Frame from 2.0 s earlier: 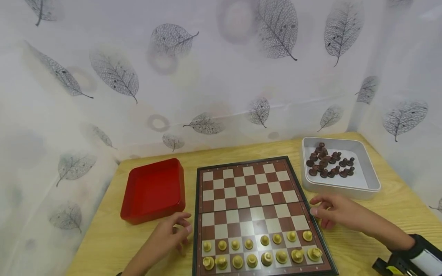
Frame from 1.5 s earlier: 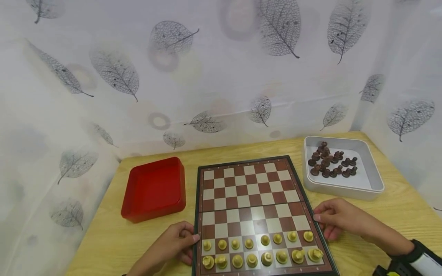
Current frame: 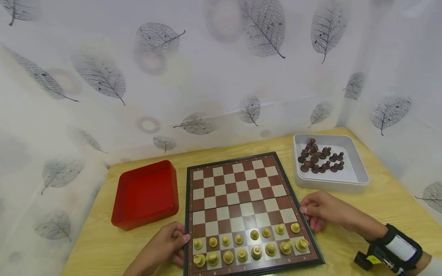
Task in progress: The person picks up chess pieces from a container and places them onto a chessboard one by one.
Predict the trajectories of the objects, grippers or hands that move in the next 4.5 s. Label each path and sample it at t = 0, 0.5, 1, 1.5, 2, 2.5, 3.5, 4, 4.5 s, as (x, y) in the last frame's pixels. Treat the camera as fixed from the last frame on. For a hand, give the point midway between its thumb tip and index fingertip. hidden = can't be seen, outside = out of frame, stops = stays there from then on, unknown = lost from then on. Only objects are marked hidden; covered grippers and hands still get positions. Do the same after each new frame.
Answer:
dark brown chess rook: (305, 167) (305, 167) (305, 167) (305, 167) (305, 167) (305, 166) (303, 166) (301, 159) (294, 145)
right hand: (300, 212) (300, 211) (302, 210) (306, 174) (303, 160) (303, 169) (305, 167) (305, 157) (292, 143)

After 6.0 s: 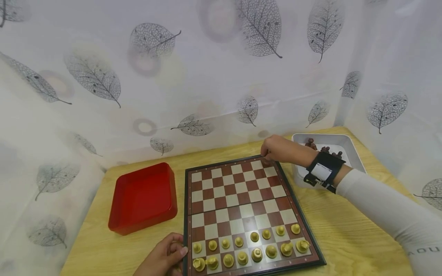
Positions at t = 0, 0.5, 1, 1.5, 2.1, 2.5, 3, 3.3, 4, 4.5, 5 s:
right hand: (264, 159) (264, 160) (264, 160) (269, 155) (286, 140) (301, 134) (310, 142) (311, 152) (312, 158) (313, 158) (313, 154)

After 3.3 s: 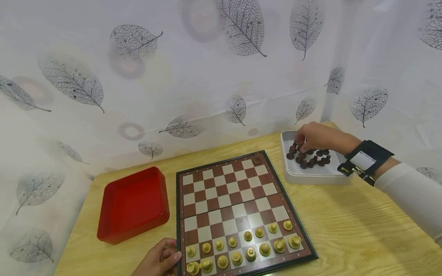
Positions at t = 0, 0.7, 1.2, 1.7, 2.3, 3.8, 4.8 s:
tall dark brown chess king: (300, 157) (300, 158) (300, 158) (301, 154) (296, 141) (243, 152) (228, 165)
right hand: (299, 149) (300, 155) (301, 155) (301, 150) (292, 142) (240, 147) (225, 163)

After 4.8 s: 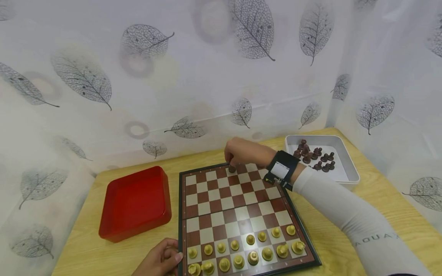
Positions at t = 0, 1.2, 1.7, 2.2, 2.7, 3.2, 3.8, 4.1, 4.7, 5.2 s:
dark brown chess knight: (307, 159) (307, 159) (307, 159) (307, 159) (307, 159) (307, 159) (308, 158) (308, 154) (302, 142) (279, 142)
right hand: (230, 164) (229, 161) (255, 144) (290, 141) (304, 153) (307, 158) (309, 155) (307, 153) (298, 139) (275, 137)

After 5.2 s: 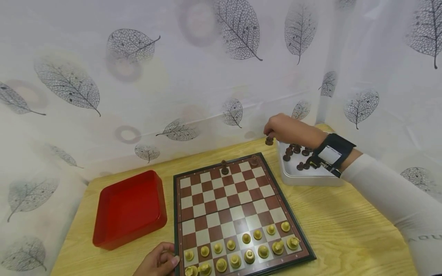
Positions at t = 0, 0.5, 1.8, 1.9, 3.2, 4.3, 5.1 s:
dark brown chess knight: (269, 140) (249, 150) (245, 164) stops
right hand: (266, 136) (246, 148) (241, 163) (241, 163) (273, 136) (289, 148) (289, 143)

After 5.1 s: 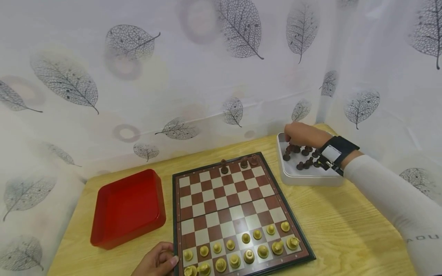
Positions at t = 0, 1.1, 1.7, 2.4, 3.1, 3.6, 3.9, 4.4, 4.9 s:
dark brown chess bishop: (289, 146) (269, 141) (245, 153) (234, 162) (234, 166) stops
right hand: (289, 142) (267, 139) (242, 148) (231, 159) (232, 166) (231, 166) (233, 164) (257, 144) (278, 135)

